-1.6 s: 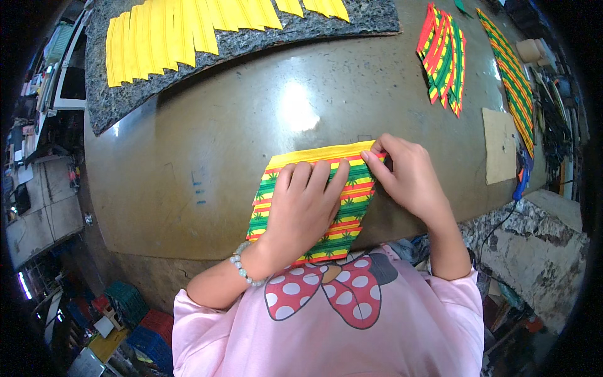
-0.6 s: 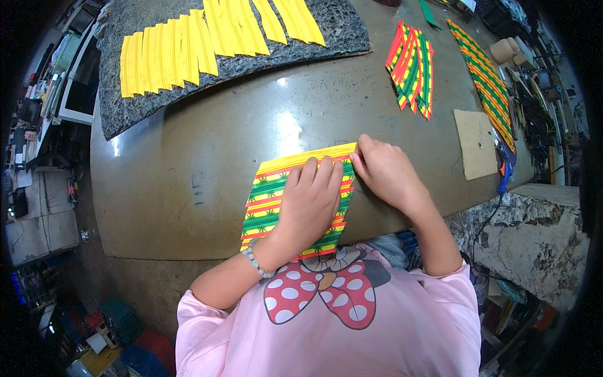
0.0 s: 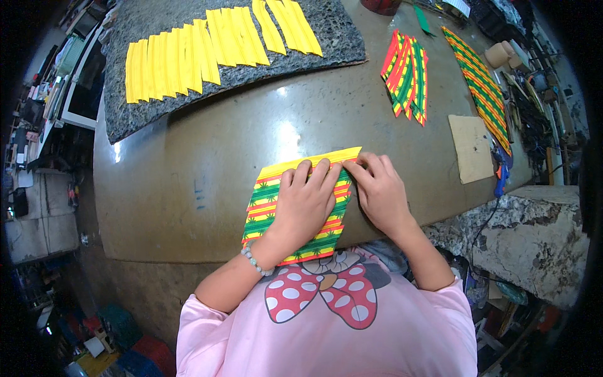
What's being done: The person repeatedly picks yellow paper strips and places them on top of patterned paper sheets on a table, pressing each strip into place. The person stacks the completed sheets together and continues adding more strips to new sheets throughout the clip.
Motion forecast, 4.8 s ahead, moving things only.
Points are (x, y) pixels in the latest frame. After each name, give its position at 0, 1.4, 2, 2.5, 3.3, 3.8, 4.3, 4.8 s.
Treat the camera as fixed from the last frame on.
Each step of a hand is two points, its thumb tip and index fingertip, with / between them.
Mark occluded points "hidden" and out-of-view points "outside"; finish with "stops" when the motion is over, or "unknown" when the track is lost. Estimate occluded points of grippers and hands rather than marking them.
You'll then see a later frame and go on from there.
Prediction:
red, yellow and green striped sheet: (298, 209) (285, 141) (292, 161) (297, 158) (292, 155) stops
yellow paper strip: (309, 160) (236, 171) (286, 207) (295, 201) (295, 201) (295, 201) hidden hidden
leaf-patterned striped strip: (418, 83) (418, 83) (414, 85) (428, 72) (430, 77) (386, 202) (271, 223) (270, 225)
left hand: (329, 191)/(335, 165) (282, 201)/(288, 174) (291, 227)/(297, 213) (243, 216)/(243, 204) (401, 118)/(408, 101) (311, 121)/(315, 92) (229, 228)/(227, 219) (233, 225)/(229, 215)
right hand: (359, 182)/(346, 163) (233, 153)/(215, 150) (411, 57)/(420, 60) (436, 47)/(436, 47) (430, 52)/(424, 52) (392, 185)/(388, 171) (244, 218)/(255, 214) (249, 218)/(261, 214)

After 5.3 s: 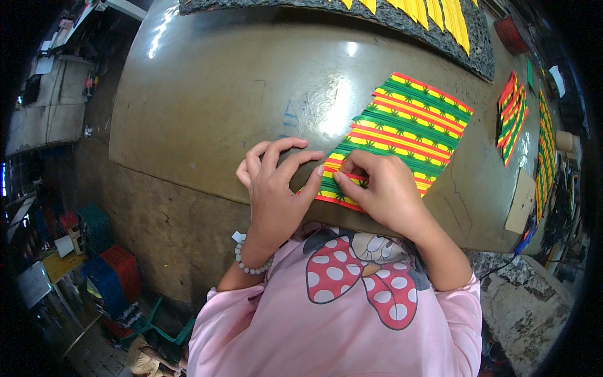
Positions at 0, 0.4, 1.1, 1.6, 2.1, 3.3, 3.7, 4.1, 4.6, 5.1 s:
red, yellow and green striped sheet: (405, 134) (402, 132) (403, 135) (400, 138) (398, 141) (391, 142) (389, 142) (388, 141) (389, 141) (370, 127)
leaf-patterned striped strip: (347, 190) (350, 192) (352, 192) (356, 191) (356, 191) (354, 190) (352, 189) (351, 188) (355, 189) (375, 189)
left hand: (316, 172)/(316, 157) (315, 176)/(324, 168) (315, 185)/(331, 175) (336, 202)/(351, 176) (336, 201)/(359, 178) (357, 207)/(379, 181) (374, 211)/(395, 187) (372, 209)/(393, 186) (375, 207)/(400, 186) (364, 214)/(373, 189)
right hand: (340, 176)/(350, 176) (358, 181)/(375, 178) (366, 177)/(379, 182) (379, 183)/(397, 185) (386, 182)/(400, 187) (402, 186)/(413, 190) (413, 192)/(421, 197) (416, 186)/(422, 193) (423, 197)/(431, 185) (407, 184)/(412, 160)

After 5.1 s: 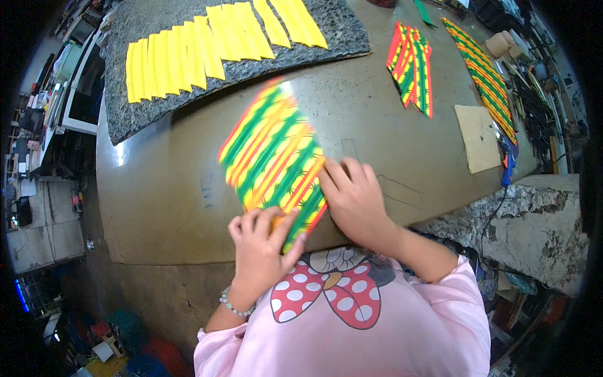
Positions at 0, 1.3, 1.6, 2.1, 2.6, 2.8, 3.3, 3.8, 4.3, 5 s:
red, yellow and green striped sheet: (273, 165) (313, 209) (308, 222) (308, 236) (303, 221) stops
leaf-patterned striped strip: (303, 212) (326, 178) (334, 186) (336, 202) (323, 189) stops
yellow paper strip: (312, 22) (299, 25) (338, 2) (338, 144) (330, 163) stops
left hand: (299, 238)/(295, 214) (280, 3)/outside outside (290, 158)/(279, 155) (281, 178)/(284, 170) (280, 181)/(286, 171) (285, 186)/(288, 173) (283, 184)/(285, 173) (281, 183)/(284, 173) (280, 188)/(290, 176)
right hand: (328, 194)/(322, 172) (311, 179)/(307, 170) (324, 181)/(317, 175) (324, 196)/(329, 188) (306, 178)/(318, 179) (307, 180)/(320, 176) (305, 180)/(321, 181) (304, 182)/(321, 182) (300, 182)/(317, 181) (324, 175)/(335, 176)

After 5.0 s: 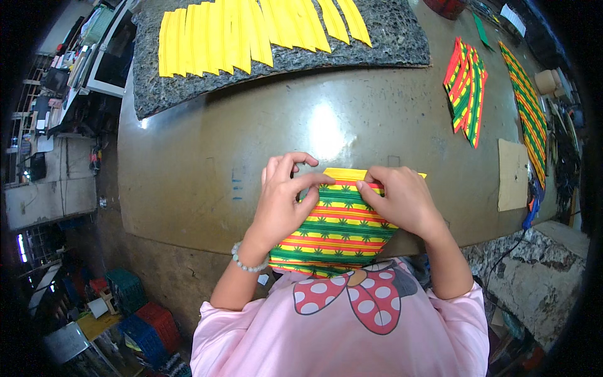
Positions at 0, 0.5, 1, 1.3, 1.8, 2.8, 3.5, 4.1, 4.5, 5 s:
red, yellow and green striped sheet: (335, 227) (346, 227) (344, 228) (345, 227) (345, 227) (343, 226) (344, 223) (344, 221) (368, 179) (387, 207)
leaf-patterned striped strip: (358, 196) (360, 196) (358, 197) (358, 195) (357, 193) (359, 193) (358, 192) (358, 191) (346, 132) (366, 179)
yellow paper strip: (371, 175) (371, 174) (370, 175) (370, 173) (369, 172) (369, 173) (366, 173) (368, 172) (335, 104) (352, 161)
left hand: (314, 190)/(327, 180) (326, 209)/(344, 185) (333, 212)/(348, 185) (333, 209)/(351, 183) (329, 207)/(345, 180) (350, 208)/(361, 182) (347, 210)/(369, 183) (362, 211)/(373, 189) (346, 116)/(340, 104) (356, 177)/(371, 123)
right hand: (361, 184)/(371, 187) (357, 183)/(368, 185) (382, 185)/(392, 190) (381, 184)/(392, 188) (381, 179)/(390, 184) (381, 184)/(391, 186) (392, 181)/(403, 184) (394, 182)/(400, 181) (362, 85)/(367, 75) (379, 141)/(383, 125)

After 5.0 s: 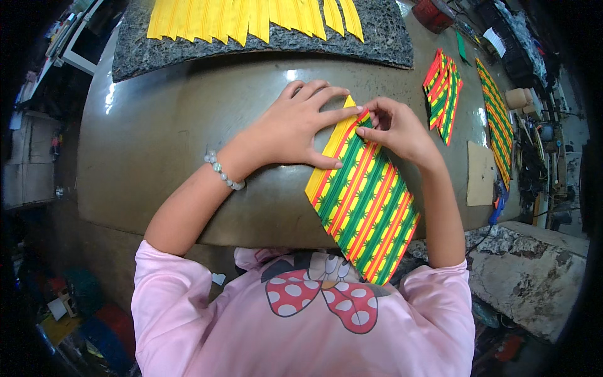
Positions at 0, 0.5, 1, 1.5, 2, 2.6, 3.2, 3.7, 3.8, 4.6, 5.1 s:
right hand: (358, 132)/(362, 118) (362, 140)/(364, 132) (357, 135)/(364, 129) (357, 127)/(369, 117) (364, 165)/(349, 145) (365, 129)/(368, 114) (359, 121)/(362, 111) (359, 116)/(363, 111) (359, 115)/(363, 109) (351, 175)/(342, 154) (354, 169)/(346, 146)

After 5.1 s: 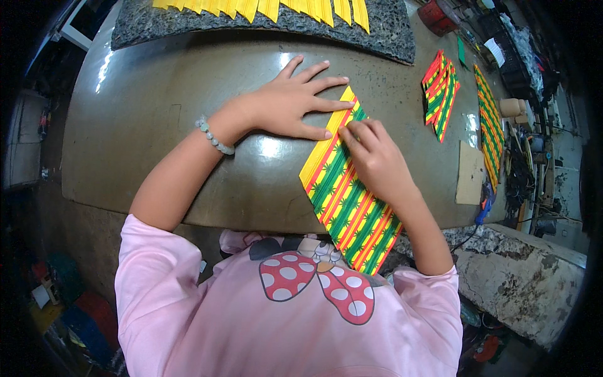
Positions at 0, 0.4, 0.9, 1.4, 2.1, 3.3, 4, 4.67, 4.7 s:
red, yellow and green striped sheet: (353, 187) (356, 185) (353, 121) (327, 134) (342, 122) (324, 130) (322, 130) (323, 135) (324, 135)
leaf-patterned striped strip: (335, 156) (337, 154) (322, 146) (311, 191) (329, 169) (306, 169) (303, 167) (305, 172) (305, 172)
yellow paper strip: (326, 137) (326, 134) (309, 159) (310, 207) (327, 192) hidden hidden hidden hidden
leaf-patterned striped strip: (446, 107) (446, 107) (446, 107) (438, 100) (420, 142) (287, 215) (287, 213) (292, 214) (293, 214)
left hand: (324, 137)/(346, 103) (323, 136)/(348, 106) (280, 156)/(262, 134) (302, 206)/(311, 181) (328, 194)/(329, 154) (246, 212)/(236, 219) (255, 217)/(246, 204) (255, 231)/(266, 203) (256, 231)/(266, 202)
right hand: (349, 157)/(343, 133) (325, 195)/(321, 169) (365, 165)/(372, 143) (444, 79)/(448, 84) (428, 136)/(422, 127) (273, 202)/(292, 202) (270, 203)/(290, 199) (314, 196)/(331, 196) (314, 197)/(331, 196)

